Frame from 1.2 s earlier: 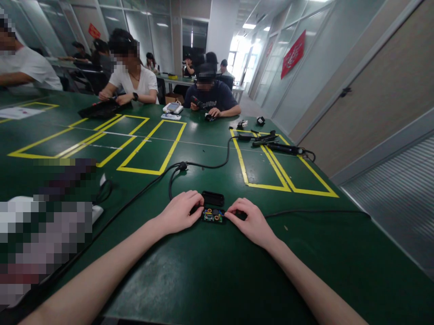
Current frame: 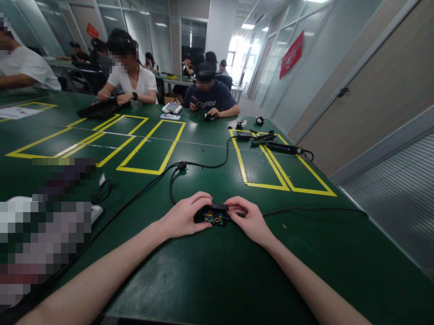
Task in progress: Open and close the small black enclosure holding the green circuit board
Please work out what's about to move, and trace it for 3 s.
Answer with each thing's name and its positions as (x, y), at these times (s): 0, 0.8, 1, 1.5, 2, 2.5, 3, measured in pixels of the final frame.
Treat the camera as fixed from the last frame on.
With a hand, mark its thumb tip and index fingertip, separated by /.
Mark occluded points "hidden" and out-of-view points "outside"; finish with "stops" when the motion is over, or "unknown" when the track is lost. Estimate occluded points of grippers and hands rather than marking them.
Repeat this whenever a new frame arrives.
black plastic enclosure lid: (216, 208) (216, 215) stops
left hand: (209, 225)/(213, 209) (207, 225)/(211, 218) (206, 225)/(214, 216) (209, 224)/(215, 216) (214, 227)/(214, 217) (215, 227)/(221, 211) (214, 225)/(222, 212)
right hand: (227, 211)/(223, 207) (226, 226)/(231, 222) (224, 229)/(226, 222) (218, 232)/(216, 219) (216, 229)/(214, 218) (217, 225)/(215, 217) (218, 223)/(216, 215)

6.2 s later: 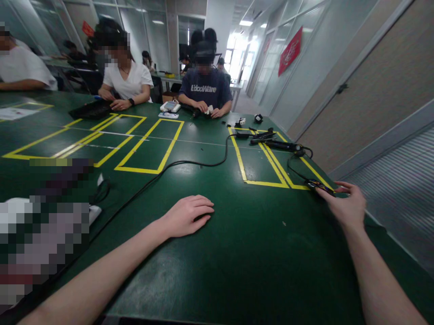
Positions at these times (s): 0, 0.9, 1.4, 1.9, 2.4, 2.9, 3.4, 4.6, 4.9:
black enclosure with green circuit board and cord: (319, 187) (321, 189) (274, 205) (210, 228) (212, 219) (212, 222) (214, 216) (213, 224) (213, 219)
left hand: (210, 217)/(215, 214) (211, 218)/(215, 218) (211, 219)/(216, 217) (215, 244)/(205, 224) (212, 240)/(215, 207) (203, 218)/(206, 212) (207, 209)/(210, 205) (207, 204)/(196, 216) (205, 202)/(197, 212)
right hand: (315, 186)/(329, 184) (315, 190)/(320, 185) unknown

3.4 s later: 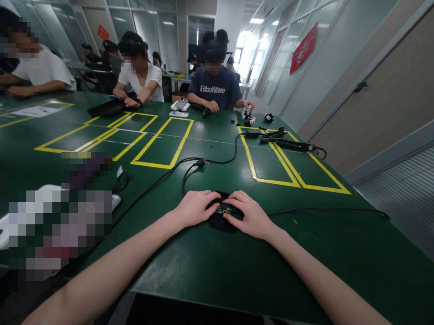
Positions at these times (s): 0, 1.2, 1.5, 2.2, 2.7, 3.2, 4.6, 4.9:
black plastic enclosure lid: (223, 195) (222, 192) (222, 192) (222, 192) (223, 195) (223, 198) (220, 203) (222, 205)
left hand: (217, 204)/(220, 201) (217, 199)/(206, 209) (215, 197)/(206, 207) (214, 197)/(212, 198) (221, 224)/(216, 204) (220, 220)/(227, 190) (222, 212)/(226, 196) (225, 215)/(225, 196)
right hand: (224, 214)/(220, 207) (236, 207)/(246, 219) (233, 206)/(238, 217) (235, 206)/(231, 198) (233, 204)/(229, 203) (230, 203)/(225, 194) (226, 218)/(224, 213) (224, 212)/(218, 201)

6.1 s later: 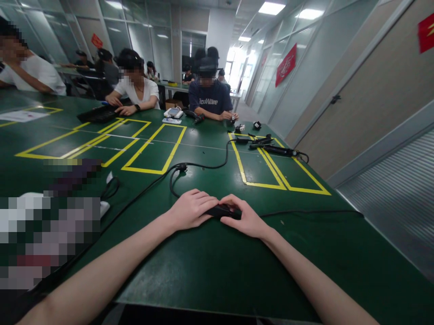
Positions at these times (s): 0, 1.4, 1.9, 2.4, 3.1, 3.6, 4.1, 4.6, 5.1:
black enclosure with green circuit board and cord: (222, 212) (314, 187) hidden hidden (318, 190) (292, 190) (211, 225) (211, 221) (213, 216)
black plastic enclosure lid: (222, 209) (314, 183) hidden hidden hidden hidden hidden (217, 201) (215, 201)
left hand: (215, 213)/(219, 206) (212, 213)/(216, 212) (212, 215)/(216, 214) (212, 215)/(215, 215) (212, 214)/(214, 215) (212, 214)/(215, 215) (217, 234)/(217, 217) (217, 239)/(222, 205) (204, 213)/(210, 209)
right hand: (219, 220)/(218, 208) (308, 188)/(316, 186) unknown

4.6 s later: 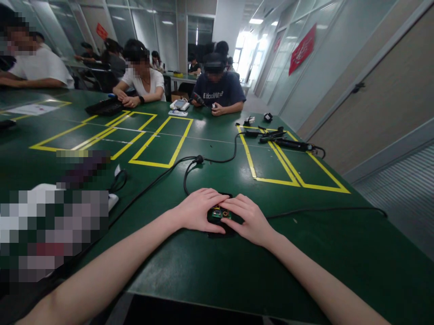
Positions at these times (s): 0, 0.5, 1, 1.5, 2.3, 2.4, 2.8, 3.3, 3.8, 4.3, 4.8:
left hand: (225, 234)/(230, 200) (212, 208)/(218, 204) (212, 204)/(217, 200) (214, 197)/(215, 201) (219, 228)/(212, 215) (218, 227)/(213, 214) (214, 207)/(212, 208) (212, 202)/(214, 204) (213, 202)/(214, 199) (214, 202)/(218, 203) (214, 198)/(214, 201)
right hand: (222, 218)/(216, 207) (227, 216)/(219, 204) (231, 208)/(227, 200) (240, 209)/(242, 213) (236, 215)/(237, 218) (235, 215)/(236, 217) (236, 205)/(239, 214) (235, 204)/(238, 210) (235, 204)/(232, 198) (233, 203)/(226, 204) (233, 204)/(225, 204)

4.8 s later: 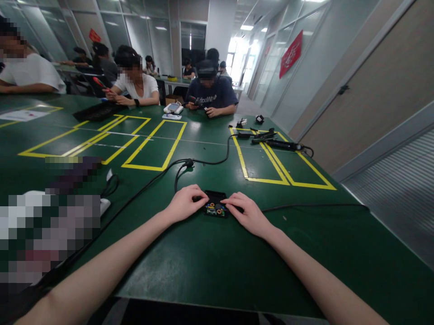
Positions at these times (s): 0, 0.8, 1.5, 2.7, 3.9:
black plastic enclosure lid: (215, 196) (217, 197) (218, 198) (214, 207) (218, 207)
left hand: (207, 199)/(208, 203) (210, 200)/(209, 205) (207, 202)/(205, 192) (202, 218)/(214, 205) (217, 217)/(212, 210)
right hand: (226, 204)/(218, 205) (225, 201)/(223, 195) (227, 203)/(226, 199) (221, 220)/(220, 215) (218, 217)/(217, 210)

